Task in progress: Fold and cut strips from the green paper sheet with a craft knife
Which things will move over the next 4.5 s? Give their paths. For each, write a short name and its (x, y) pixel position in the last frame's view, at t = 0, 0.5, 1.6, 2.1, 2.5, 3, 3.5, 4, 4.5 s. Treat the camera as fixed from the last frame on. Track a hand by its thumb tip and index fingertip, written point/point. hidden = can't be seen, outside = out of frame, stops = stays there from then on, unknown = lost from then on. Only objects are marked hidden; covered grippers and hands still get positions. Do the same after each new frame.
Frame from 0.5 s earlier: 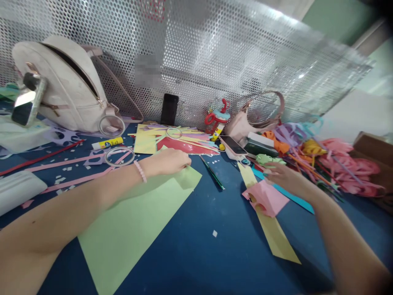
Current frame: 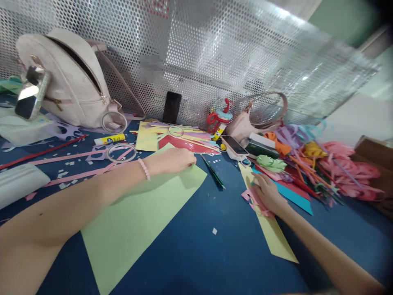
light green paper sheet: (144, 209) (154, 207) (171, 184) (181, 184) (178, 182) (182, 182) (188, 181) stops
pink paper scrap with cutouts: (256, 202) (254, 182) stops
left hand: (194, 169)/(193, 166) (196, 168)/(204, 166) (167, 212)/(163, 209) (164, 219)/(161, 220) (168, 224)/(164, 222) (160, 220)/(162, 226) (153, 215)/(159, 222) (163, 206)/(164, 214) (158, 235)/(168, 218)
right hand: (255, 184)/(251, 175) (252, 165)/(252, 154) (218, 188)/(212, 188) (206, 210)/(203, 201) (208, 208)/(201, 210) (210, 202)/(207, 207) (213, 203)/(212, 211) (189, 205)/(190, 211) (170, 205)/(174, 211)

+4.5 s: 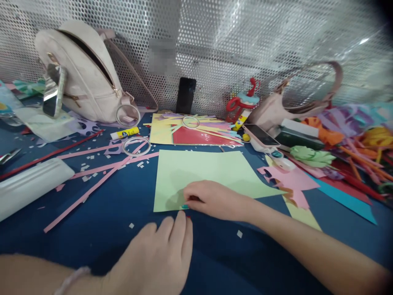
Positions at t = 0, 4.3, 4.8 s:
right hand: (187, 202)/(192, 209) (162, 211)/(173, 203) (189, 206)/(199, 194)

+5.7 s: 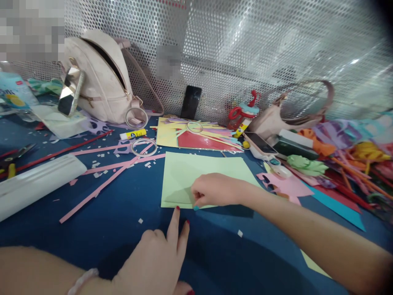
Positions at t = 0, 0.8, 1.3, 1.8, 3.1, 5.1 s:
left hand: (187, 280)/(187, 224) (189, 287)/(189, 225) (190, 287)/(190, 224) (189, 284)/(188, 224) (188, 287)/(189, 218) (179, 268)/(175, 202)
right hand: (199, 207)/(205, 205) (207, 207)/(215, 201) (215, 207)/(224, 202) (206, 207)/(206, 213) (211, 210)/(217, 219) (222, 216)/(228, 218)

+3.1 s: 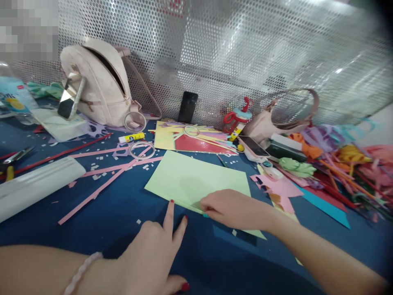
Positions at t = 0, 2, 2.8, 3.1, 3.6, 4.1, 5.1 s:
left hand: (185, 285)/(186, 218) (176, 267)/(172, 203) (177, 264)/(176, 204) (179, 266)/(176, 204) (180, 265)/(177, 203) (177, 265)/(176, 204) (175, 258)/(177, 205)
right hand: (208, 210)/(213, 218) (218, 216)/(223, 217) (231, 217)/(233, 222) (235, 220)/(237, 223) (243, 224)/(248, 226) (253, 228)/(260, 231) (274, 238)/(263, 235)

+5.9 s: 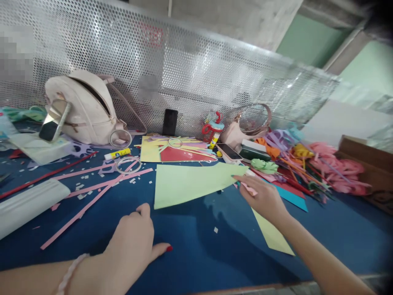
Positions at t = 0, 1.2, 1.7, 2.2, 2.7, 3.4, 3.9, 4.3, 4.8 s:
light green paper sheet: (192, 181) (180, 221) (180, 227) stops
green craft knife: hidden (206, 168) (239, 223) outside outside outside outside outside (249, 286)
left hand: (162, 236)/(144, 216) (180, 251)/(191, 223) (179, 250)/(190, 224) (175, 249)/(191, 225) (175, 249)/(191, 225) outside/(234, 261) outside/(234, 270) outside/(231, 256) outside/(235, 267)
right hand: (241, 183)/(232, 179) (207, 175)/(203, 164) (246, 227)/(231, 211) outside outside outside outside outside outside/(245, 291)

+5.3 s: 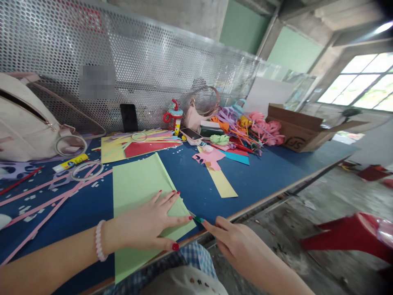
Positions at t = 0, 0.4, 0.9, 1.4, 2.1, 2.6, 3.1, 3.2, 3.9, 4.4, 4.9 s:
green craft knife: (200, 220) (196, 215) (193, 210) (192, 207) (188, 202) (186, 199) (183, 196) (183, 196) (183, 195) (182, 190) (177, 183)
right hand: (222, 236)/(201, 224) (216, 229)/(198, 217) (211, 224)/(195, 211) (209, 221)/(194, 209) (204, 214)/(190, 203) (201, 210)/(188, 200) (199, 205)/(185, 196) (199, 205)/(185, 195) (198, 204)/(185, 195) (195, 198)/(183, 190) (190, 191)/(179, 184)

